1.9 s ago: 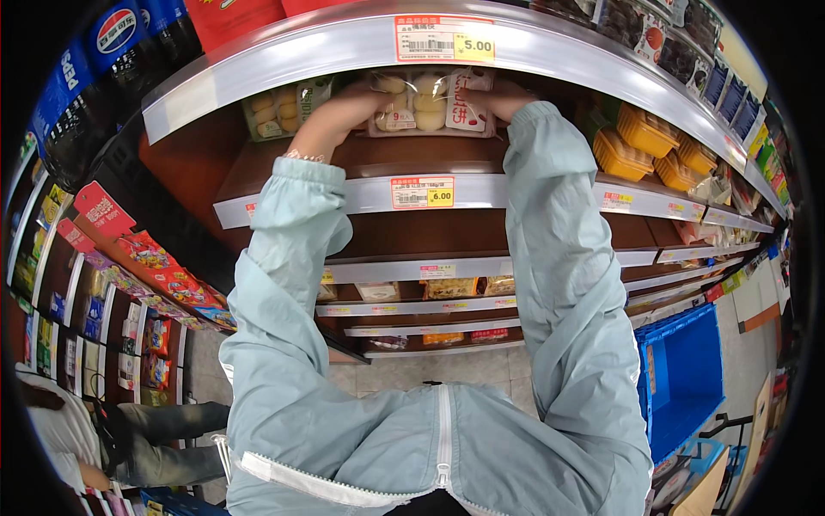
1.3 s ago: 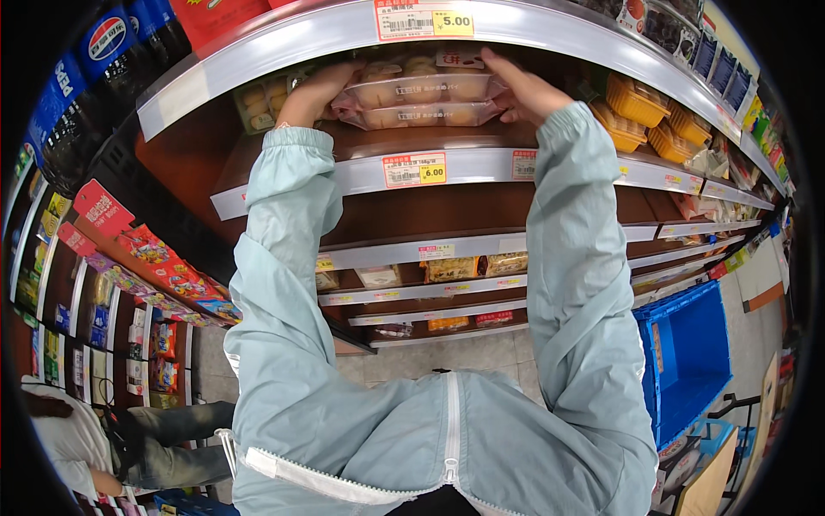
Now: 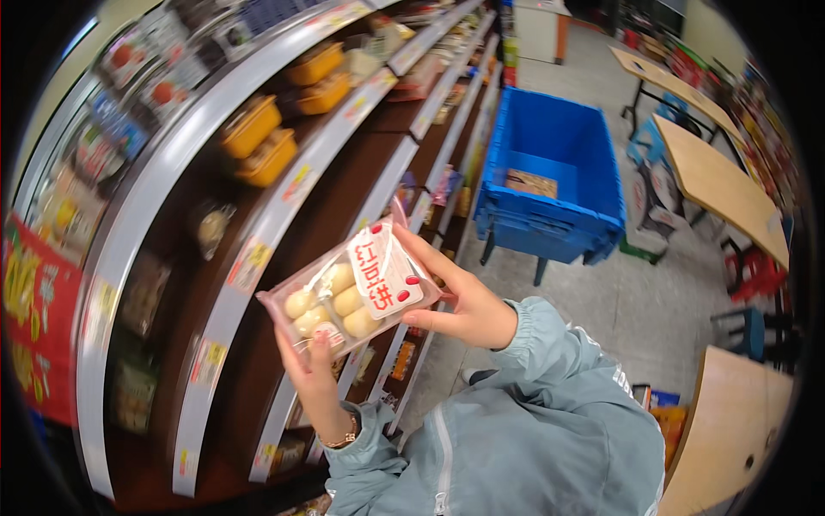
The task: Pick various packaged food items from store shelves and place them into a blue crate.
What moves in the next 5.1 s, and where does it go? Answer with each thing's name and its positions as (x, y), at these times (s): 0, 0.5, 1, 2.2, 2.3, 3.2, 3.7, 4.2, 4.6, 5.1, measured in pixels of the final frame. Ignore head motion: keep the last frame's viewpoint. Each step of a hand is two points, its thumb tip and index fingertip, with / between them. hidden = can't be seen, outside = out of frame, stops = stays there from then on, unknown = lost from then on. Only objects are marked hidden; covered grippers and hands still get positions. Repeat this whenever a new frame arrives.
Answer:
stack of pink-and-white pastry packs: (352, 289) (533, 219) (573, 117) (538, 220) (537, 225) (533, 187) (533, 187) hidden hidden hidden
left hand: (319, 333)/(275, 298) (499, 234)/(486, 216) (554, 119)/(548, 114) (523, 222)/(507, 218) (520, 227)/(505, 221) (543, 170)/(539, 167) (447, 191)/(457, 194) (289, 354)/(296, 349) (144, 396)/(128, 387) (131, 387)/(109, 363)
right hand: (409, 325)/(403, 229) (553, 247)/(563, 206) (597, 130)/(593, 120) (544, 225)/(548, 221) (543, 229)/(545, 227) (562, 223)/(562, 221) (533, 155)/(528, 154) (417, 208)/(401, 205) (376, 227)/(356, 225) (408, 215)/(390, 211)

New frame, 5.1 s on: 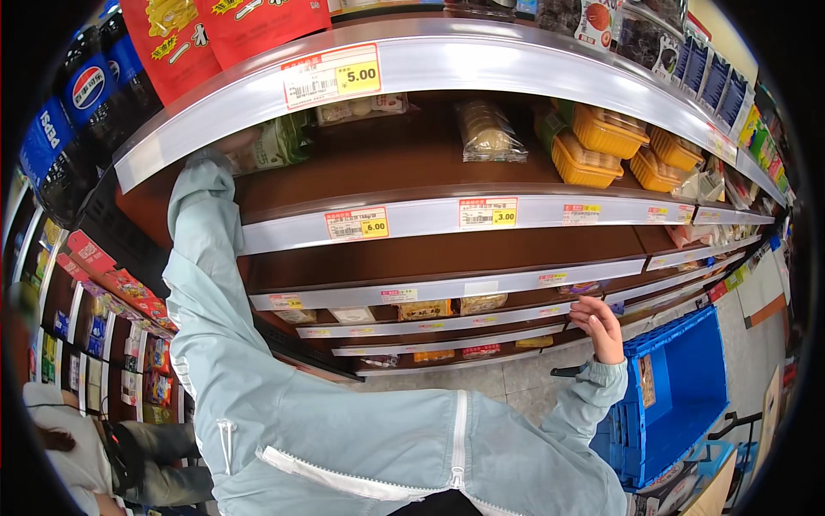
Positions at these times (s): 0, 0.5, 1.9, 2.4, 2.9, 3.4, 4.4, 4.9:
stack of green-and-white pastry packs: (262, 146) (260, 151) (333, 144) (319, 143) (339, 143) (340, 136) (446, 215) (602, 375)
left hand: (251, 138)/(255, 102) (244, 152)/(252, 112) (315, 167)/(317, 105) (276, 146)/(269, 129) (296, 137)/(282, 125) (292, 135)/(275, 122) (353, 238)/(350, 200) (566, 360)/(569, 327)
right hand: (590, 318)/(584, 298) (584, 322)/(578, 305) (359, 171)/(403, 86) (346, 134)/(374, 100) (358, 120)/(379, 113) (366, 77)/(376, 53) (529, 229)/(554, 159) (622, 411)/(651, 386)

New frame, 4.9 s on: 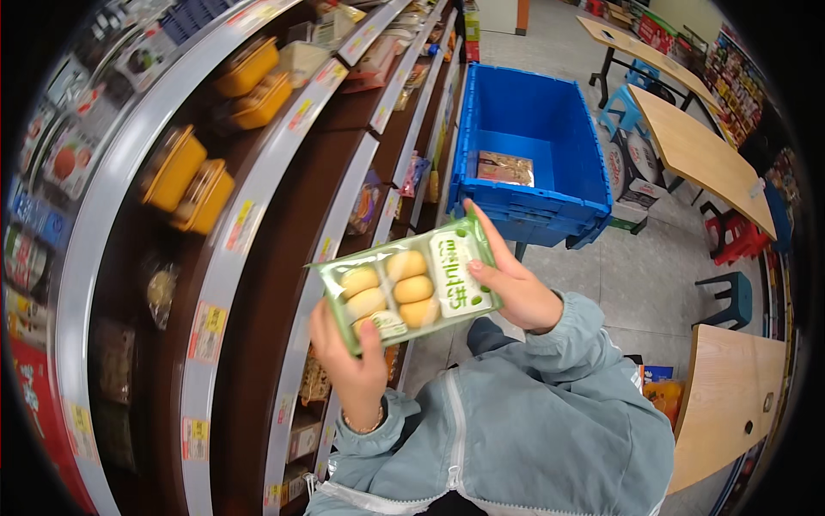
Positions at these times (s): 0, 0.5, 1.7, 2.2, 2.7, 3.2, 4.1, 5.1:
stack of green-and-white pastry packs: (407, 284) (530, 134) (496, 198) (499, 180) (504, 167) stops
left hand: (369, 320)/(342, 296) (506, 128)/(499, 122) (489, 189)/(475, 187) (497, 165)/(487, 163) (466, 143)/(460, 140) (396, 204)/(399, 182) (238, 420)/(235, 407) (177, 163)/(144, 193)
right hand: (472, 266)/(469, 207) (563, 134)/(562, 119) (510, 199)/(512, 204) (515, 187)/(516, 194) (525, 151)/(523, 143) (524, 120)/(522, 107) (414, 218)/(405, 199) (179, 133)/(187, 128)

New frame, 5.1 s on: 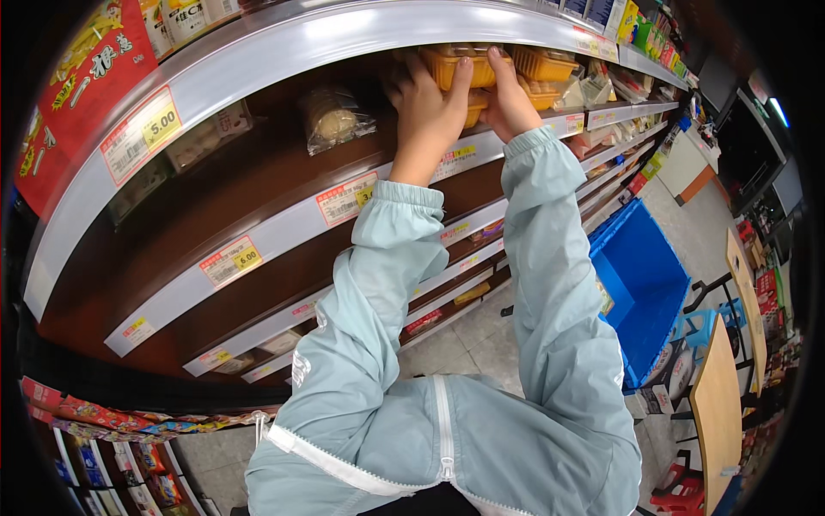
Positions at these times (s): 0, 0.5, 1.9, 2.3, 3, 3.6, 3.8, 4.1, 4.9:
yellow pastry tray with green label: (464, 66) (519, 80) (368, 306) (404, 312) (466, 320) (502, 344) (528, 335) (611, 306) hidden
yellow pastry tray with green label: (472, 110) (472, 110) (435, 96) (441, 86) (505, 287) (558, 326) (590, 317) (615, 291) (658, 288)
left hand: (471, 68)/(404, 49) (539, 126)/(479, 66) (331, 329)/(362, 281) unknown
right hand: (489, 52)/(476, 50) (553, 69)/(529, 62) (425, 118)/(465, 74) (455, 96)/(479, 66) (519, 347)/(565, 298) (553, 395)/(603, 338) (605, 386)/(622, 328) (635, 338)/(653, 307) (657, 307)/(677, 302)

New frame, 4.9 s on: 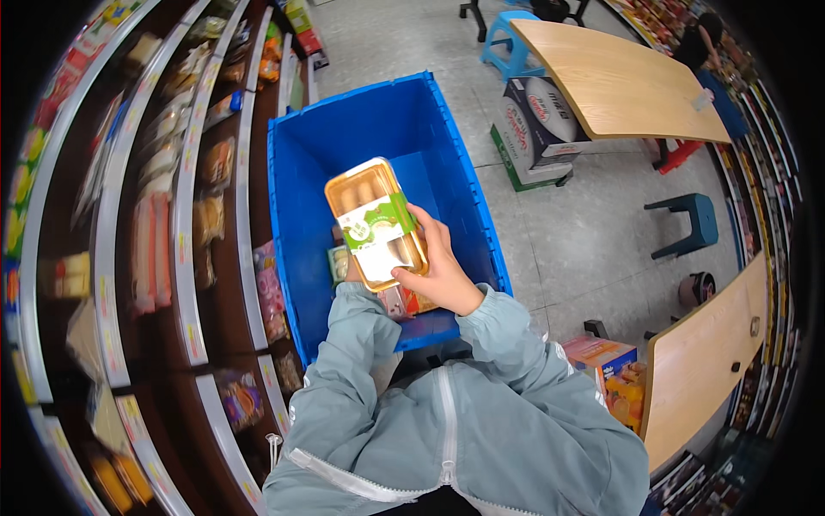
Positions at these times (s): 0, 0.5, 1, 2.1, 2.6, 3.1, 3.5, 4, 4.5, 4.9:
yellow pastry tray with green label: (376, 224) (417, 225) (429, 229) (426, 223) (428, 224) (422, 231) stops
left hand: (364, 218)/(397, 208) (404, 215)/(425, 219) (411, 228)/(425, 228) (404, 230)/(421, 229) (429, 248)/(430, 246) (330, 229)/(331, 226) (295, 436)/(285, 426) outside outside outside
right hand: (399, 270)/(418, 208) (414, 248)/(442, 215) (414, 259)/(436, 221) (417, 250)/(439, 216) (426, 252)/(432, 244) (485, 249)/(492, 230) (481, 318)/(484, 291) (433, 330)/(431, 293) (432, 319)/(431, 283) (432, 299)/(429, 284)

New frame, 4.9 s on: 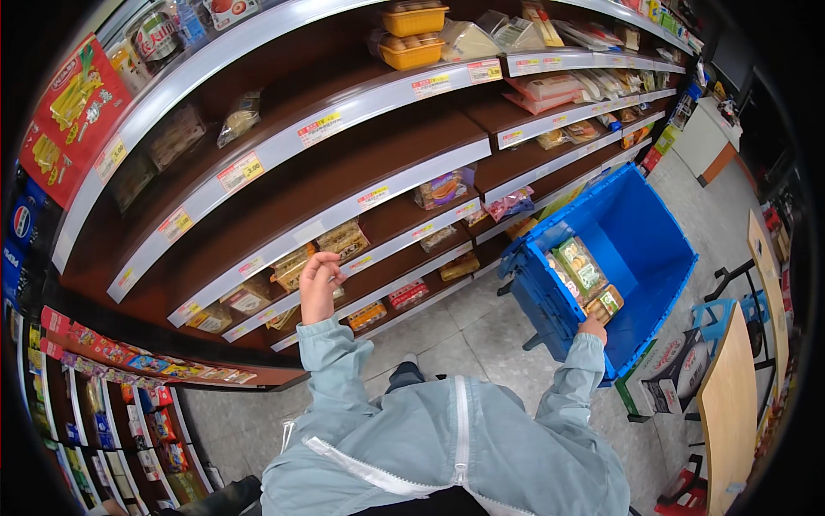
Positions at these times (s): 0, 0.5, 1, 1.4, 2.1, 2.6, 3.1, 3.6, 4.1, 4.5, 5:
yellow pastry tray with purple label: (414, 18) (414, 18) (414, 18) (414, 18) (414, 18) (414, 18) (414, 18) (440, 24) (515, 164) (560, 218) (608, 292)
left hand: (329, 266)/(334, 258) (352, 253)/(357, 248) (348, 269)/(353, 264) (347, 269)/(352, 264) (391, 262)/(397, 258) (359, 197)/(364, 196) (400, 181)/(408, 180) (410, 175)/(417, 179) (465, 143)/(496, 150) (556, 193)/(564, 203) (614, 281)/(608, 278)
right hand: (584, 324)/(591, 318) (576, 326)/(588, 321) (578, 327)/(589, 319) (577, 329)/(588, 318) (575, 328)/(587, 321) (579, 285)/(600, 258) (409, 40)/(473, 3) (426, 39)/(481, 9) (487, 197)/(554, 184) (551, 273)/(595, 256) (631, 339)/(636, 329)

